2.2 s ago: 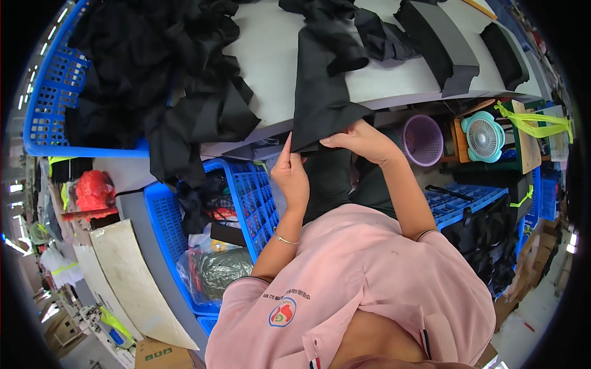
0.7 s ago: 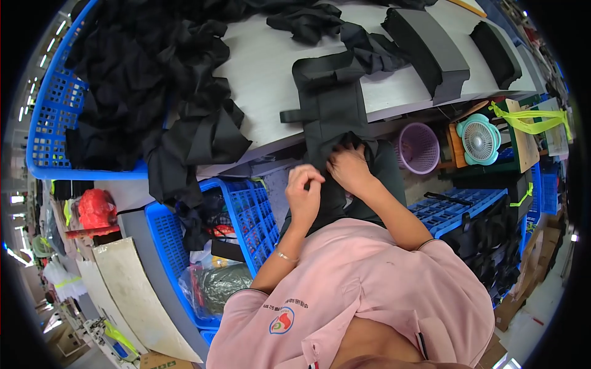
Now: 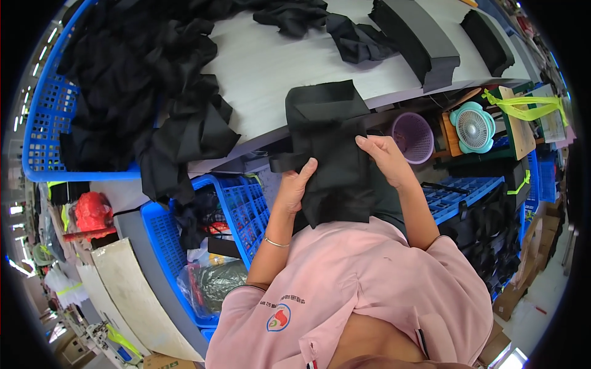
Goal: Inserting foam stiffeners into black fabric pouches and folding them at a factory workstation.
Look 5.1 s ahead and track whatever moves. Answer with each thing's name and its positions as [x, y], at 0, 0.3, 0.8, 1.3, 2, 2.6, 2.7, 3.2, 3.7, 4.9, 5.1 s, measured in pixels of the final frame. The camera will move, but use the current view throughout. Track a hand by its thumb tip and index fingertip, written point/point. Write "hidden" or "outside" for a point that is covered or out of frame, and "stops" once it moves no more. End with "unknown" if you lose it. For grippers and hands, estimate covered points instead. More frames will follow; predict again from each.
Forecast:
black fabric pouch: [331, 155] [327, 161] [329, 163] [320, 160] [338, 162] [503, 237] [511, 258] hidden hidden hidden hidden
black fabric pouch: [360, 42] [360, 42] [360, 42] [360, 42] [360, 42] [360, 42] [360, 42] [360, 42] [355, 45] [383, 107] [376, 121]
left hand: [310, 158]/[307, 148] [308, 157]/[311, 149] [312, 163]/[312, 152] [318, 162]/[310, 149] [319, 170]/[317, 160] [326, 169]/[326, 157] [326, 171]/[326, 159] [332, 175]/[336, 165] [334, 171]/[340, 160] [393, 133]/[398, 125] [400, 167]/[405, 162]
right hand: [360, 144]/[359, 147] [346, 150]/[344, 147] [346, 150]/[340, 146] [335, 149]/[346, 151] [365, 174]/[363, 161] [507, 258]/[506, 257] [516, 275]/[518, 277] [433, 158]/[434, 153] [360, 53]/[367, 54] [377, 149]/[381, 141] [361, 138]/[368, 119]

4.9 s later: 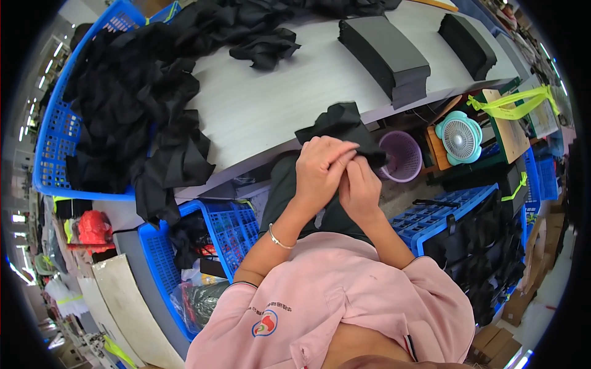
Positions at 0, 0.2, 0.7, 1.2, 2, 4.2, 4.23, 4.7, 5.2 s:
black fabric pouch: [342, 129] [340, 144] [365, 177] [355, 202] [353, 163] [318, 220] [318, 222] [320, 209] [309, 208]
left hand: [348, 154]/[352, 146] [359, 187]/[364, 181] [374, 229]/[377, 210] [312, 147]/[318, 151] [335, 184]/[310, 154] unknown
right hand: [339, 171]/[342, 163] [330, 161]/[336, 142] [342, 135]/[355, 111] [318, 187]/[325, 142] [354, 173]/[360, 149] [287, 175]/[298, 178] [285, 177]/[297, 180] [282, 195]/[284, 199] [322, 176]/[326, 165]

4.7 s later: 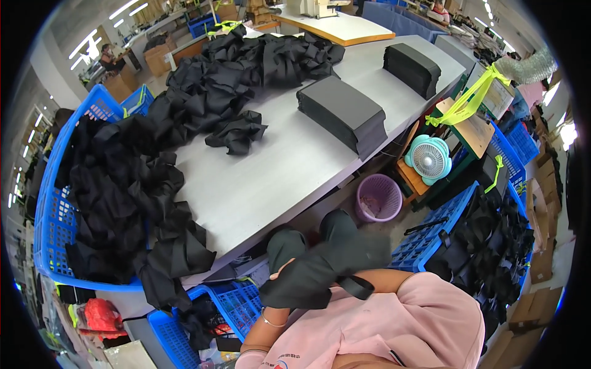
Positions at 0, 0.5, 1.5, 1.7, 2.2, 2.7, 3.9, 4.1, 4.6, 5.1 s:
black fabric pouch: [319, 269] [308, 271] [282, 275] [283, 276] [283, 267] [277, 270] [269, 255] [263, 217] [257, 191] [257, 192]
right hand: [282, 266]/[284, 269] [313, 241]/[313, 231] [303, 237]/[296, 218] [304, 234]/[302, 218] [312, 234]/[311, 226] [315, 236]/[314, 239] [319, 257]/[324, 247] [302, 189]/[303, 185] [294, 205]/[289, 198] [281, 206]/[285, 199]

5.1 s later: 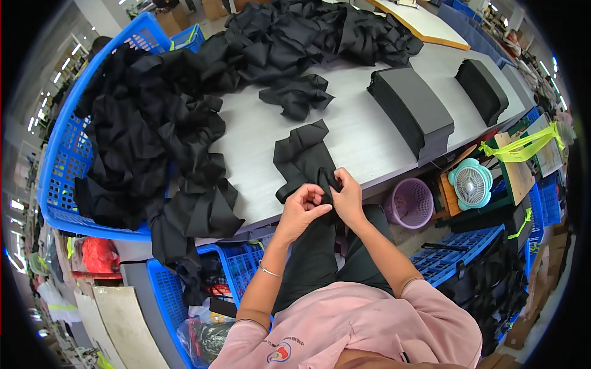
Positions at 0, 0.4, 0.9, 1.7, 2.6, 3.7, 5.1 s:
black fabric pouch: [306, 164] [306, 163] [302, 156] [314, 151] [309, 151] [309, 151] [343, 176]
dark foam stiffener: hidden hidden hidden hidden [417, 94] [348, 227] hidden
left hand: [329, 208]/[323, 195] [315, 199]/[312, 186] [289, 182]/[269, 172] [305, 190]/[280, 174] [299, 201]/[277, 187] [355, 226]/[359, 220] [342, 236]/[320, 208]
right hand: [326, 185]/[332, 180] [332, 188]/[328, 178] [337, 173]/[342, 167] [347, 172]/[357, 153] [413, 110]/[419, 103] [370, 253]/[379, 239] [359, 190]/[347, 181]

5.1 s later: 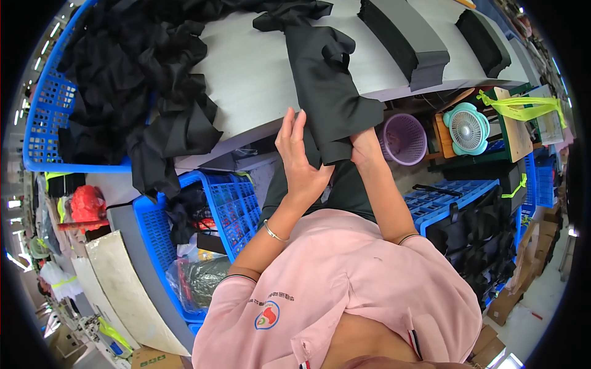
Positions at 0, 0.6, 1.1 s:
left hand: [327, 148]/[301, 112] [334, 145]/[329, 117] [324, 154]/[317, 120]

